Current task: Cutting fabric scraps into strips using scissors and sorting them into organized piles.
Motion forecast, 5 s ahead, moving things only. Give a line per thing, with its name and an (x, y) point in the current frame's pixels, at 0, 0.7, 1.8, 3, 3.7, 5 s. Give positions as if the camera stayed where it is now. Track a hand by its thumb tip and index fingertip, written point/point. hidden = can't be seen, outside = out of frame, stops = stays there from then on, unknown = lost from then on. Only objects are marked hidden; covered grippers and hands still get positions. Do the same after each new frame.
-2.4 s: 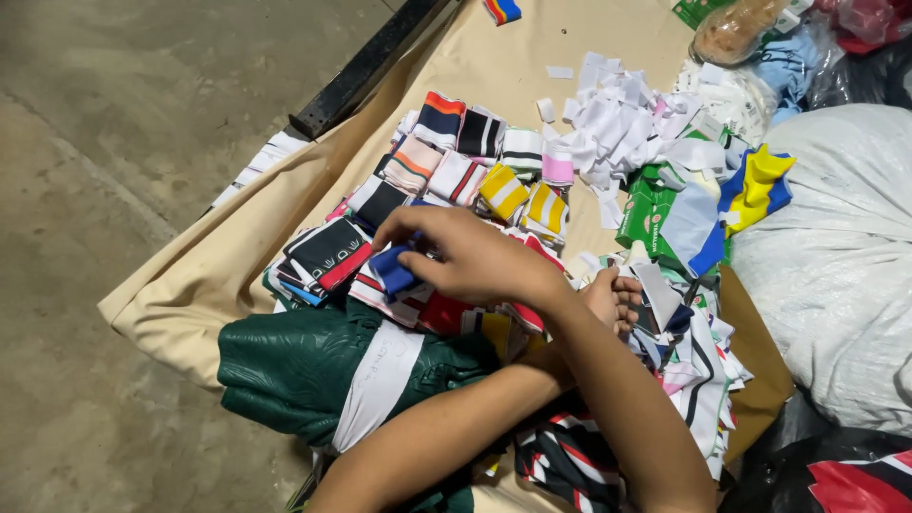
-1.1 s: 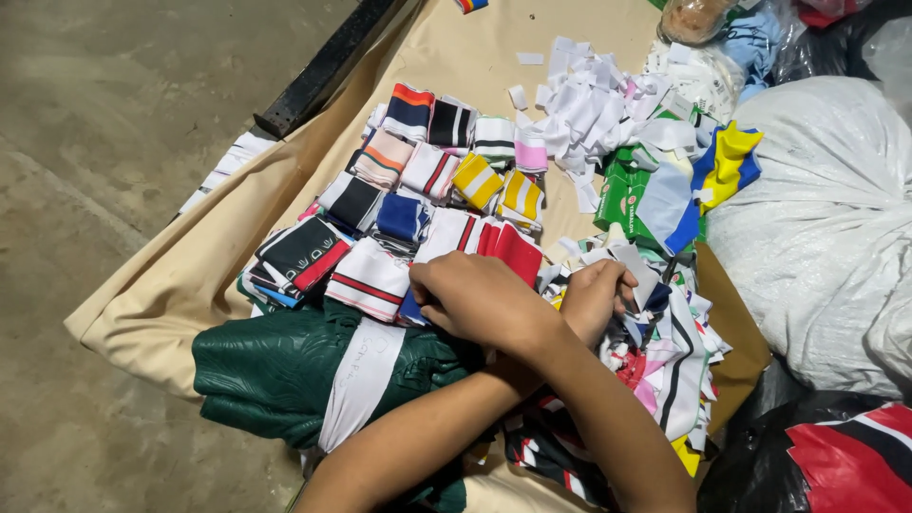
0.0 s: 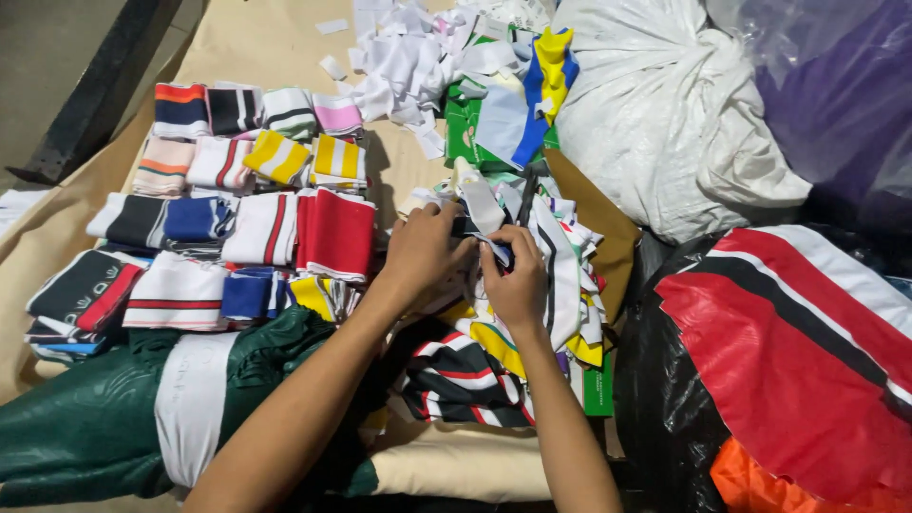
maroon and white fabric strip: hidden (518, 239) (532, 294) (519, 298) (533, 281) (513, 252)
left hand: (466, 243)/(457, 209) (515, 244)/(520, 218) (542, 229)/(526, 274) (533, 276)/(515, 276) (542, 285)/(552, 254) (527, 236)/(516, 230)
right hand: (485, 242)/(489, 241) (520, 244)/(526, 230) (575, 270)/(564, 265) (549, 270)/(533, 250) (554, 278)/(541, 285) (509, 282)/(509, 290)

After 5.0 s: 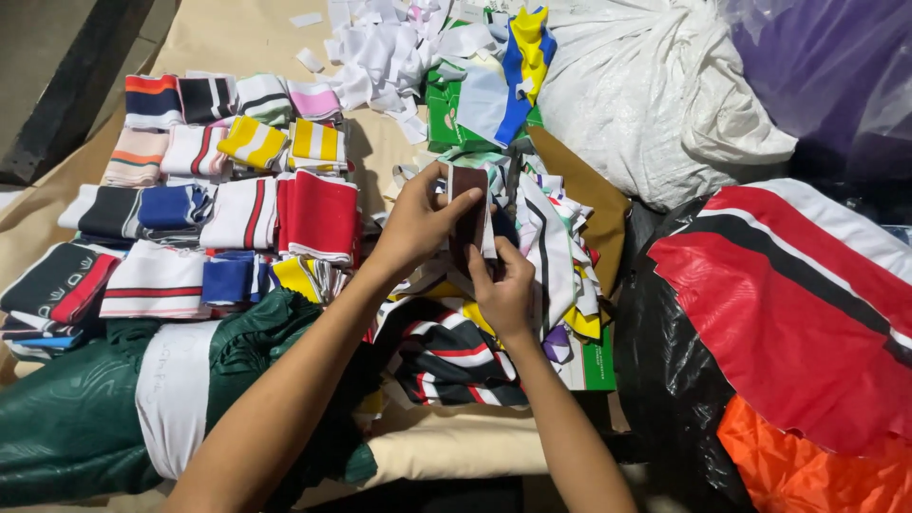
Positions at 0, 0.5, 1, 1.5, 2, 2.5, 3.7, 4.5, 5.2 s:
large black scissors with wrapped handles: (512, 185) (512, 185) (512, 185) (512, 185) (512, 185) (512, 185) (508, 212) (533, 212) (502, 260)
maroon and white fabric strip: (469, 217) (471, 215) (474, 220) (505, 237) (470, 239) (476, 241) (454, 225) (463, 203) (442, 196)
left hand: (479, 197)/(468, 193) (455, 215)/(459, 190) (479, 256)/(505, 208) (513, 247)/(515, 186) (486, 223)/(505, 214) (496, 252)/(493, 223) (474, 218)/(462, 190) (477, 187)/(488, 155) (456, 202)/(468, 150)
right hand: (470, 248)/(471, 257) (499, 236)/(493, 238) (493, 244)/(493, 241) (520, 236)/(535, 232) (508, 264)/(520, 263) (511, 268)/(512, 240) (510, 237)/(501, 245) (526, 273)/(512, 257) (539, 330)/(514, 324)

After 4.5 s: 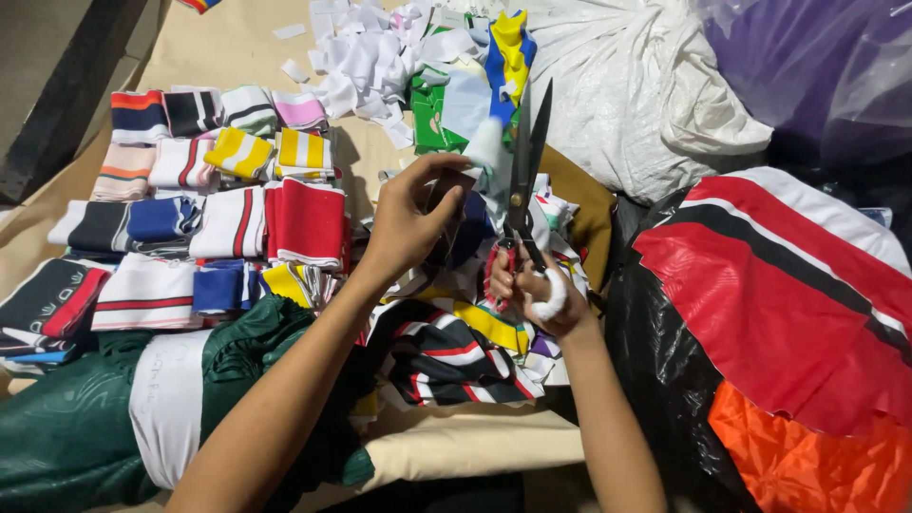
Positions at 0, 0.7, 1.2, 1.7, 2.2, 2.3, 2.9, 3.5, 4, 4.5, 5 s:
large black scissors with wrapped handles: (519, 214) (490, 262) stops
maroon and white fabric strip: (449, 207) (428, 201) (432, 214) (433, 226) (442, 220) stops
left hand: (462, 191)/(471, 159) (442, 206)/(452, 155) (445, 227)/(455, 179) (451, 228)/(461, 164) (455, 218)/(459, 211) (456, 218)/(461, 212) (453, 215)/(449, 200) (448, 216)/(456, 217) stops
right hand: (515, 274)/(501, 259) (529, 329)/(505, 325) (532, 329)/(507, 328) (525, 328)/(505, 329) (539, 325)/(508, 325) (541, 323)/(508, 324) (537, 323)/(505, 326) (535, 320)/(504, 324) stops

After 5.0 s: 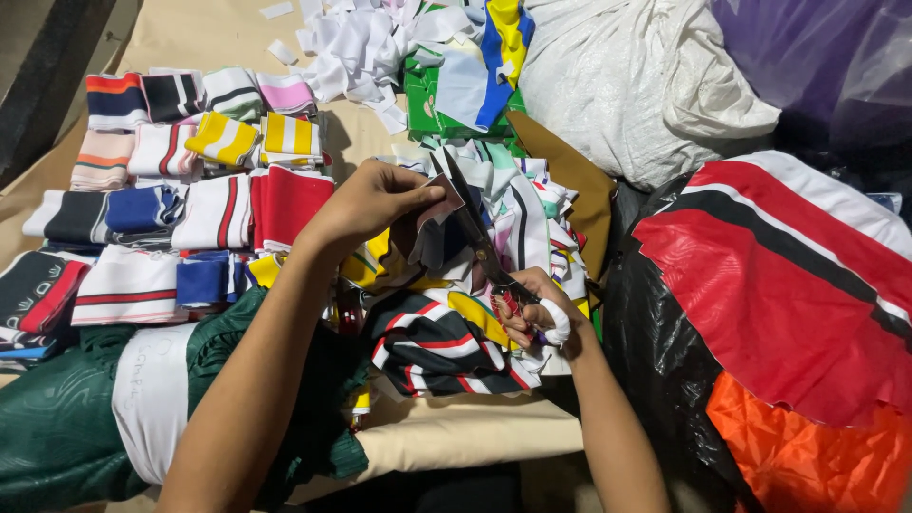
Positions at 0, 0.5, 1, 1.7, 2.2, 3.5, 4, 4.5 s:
large black scissors with wrapped handles: (483, 255) (483, 258) (483, 258) (524, 238) (489, 254) (443, 207) stops
maroon and white fabric strip: (433, 208) (437, 212) (438, 212) (428, 206) (436, 215) (441, 255) (463, 235) (490, 221)
left hand: (442, 204)/(448, 206) (445, 207)/(448, 212) (447, 209)/(449, 214) (440, 195)/(446, 191) (451, 206)/(464, 192) (452, 249)/(461, 241) (470, 209)/(484, 197) (483, 212)/(449, 259)
right hand: (524, 314)/(505, 317) (526, 319)/(505, 319) (527, 320)/(506, 319) (497, 278)/(505, 265) (491, 284)/(509, 244) (520, 215)/(480, 178) (465, 246)/(476, 206) (521, 218)/(508, 215)

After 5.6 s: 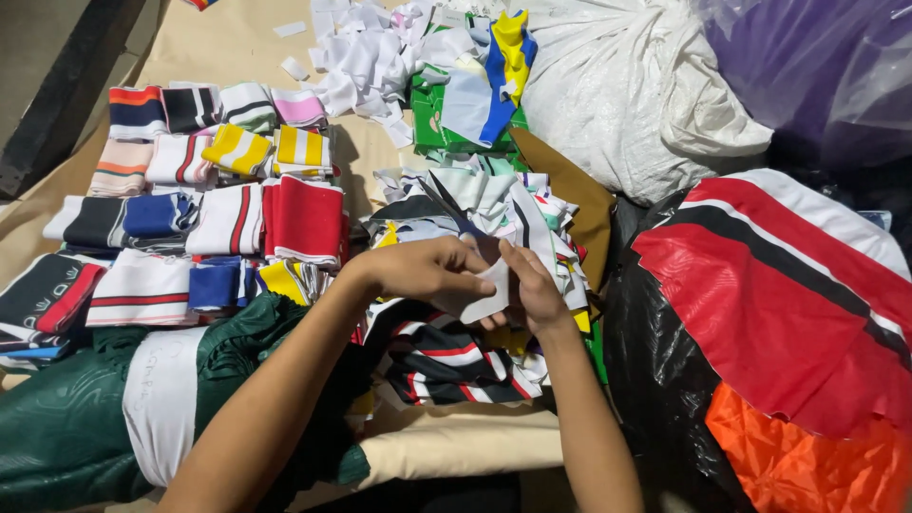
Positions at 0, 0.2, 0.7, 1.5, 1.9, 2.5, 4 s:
maroon and white fabric strip: (482, 288) (486, 286) (462, 251) (502, 244) (519, 245) (513, 240) (484, 234)
left hand: (506, 292)/(490, 315) (481, 227)/(466, 276) (475, 205)/(476, 173) (503, 250)/(506, 225) (508, 276)/(521, 240) (512, 265)/(510, 246) (467, 214)/(481, 223)
right hand: (508, 238)/(484, 264) (521, 235)/(496, 250) (449, 286)/(443, 304) (509, 254)/(488, 219) (508, 264)/(501, 210) (497, 258)/(489, 226) (512, 244)/(510, 213)

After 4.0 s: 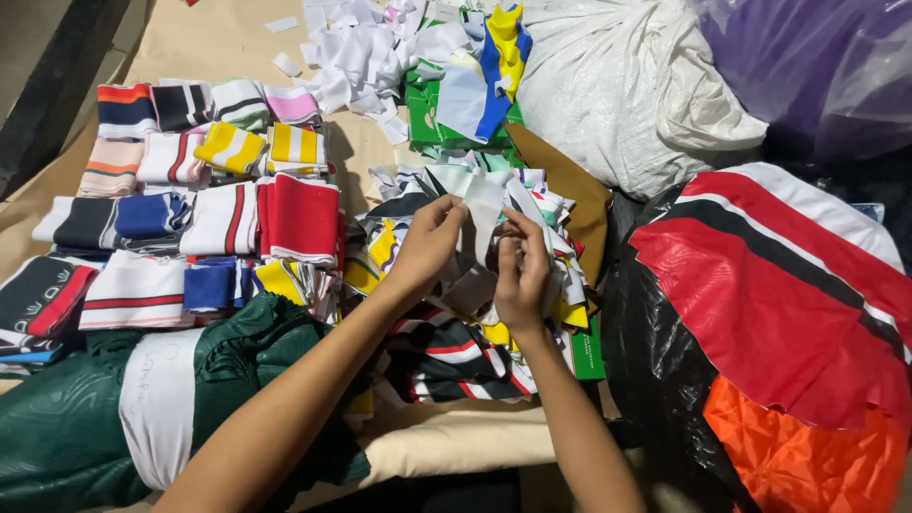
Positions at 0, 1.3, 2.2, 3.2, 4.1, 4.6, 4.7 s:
large black scissors with wrapped handles: (435, 190) (513, 215) (551, 189) (502, 258) (513, 259) stops
maroon and white fabric strip: (480, 228) (449, 244) (448, 205) (440, 213) (447, 224) stops
left hand: (463, 209)/(478, 217) (468, 208)/(469, 202) (465, 197)/(465, 146) (455, 216)/(461, 173) (456, 235)/(465, 193) (463, 242)/(474, 195) (460, 241)/(472, 194)
right hand: (509, 238)/(506, 207) (541, 234)/(528, 255) (537, 272)/(529, 238) (533, 336)/(510, 320) (542, 332)/(511, 323) stops

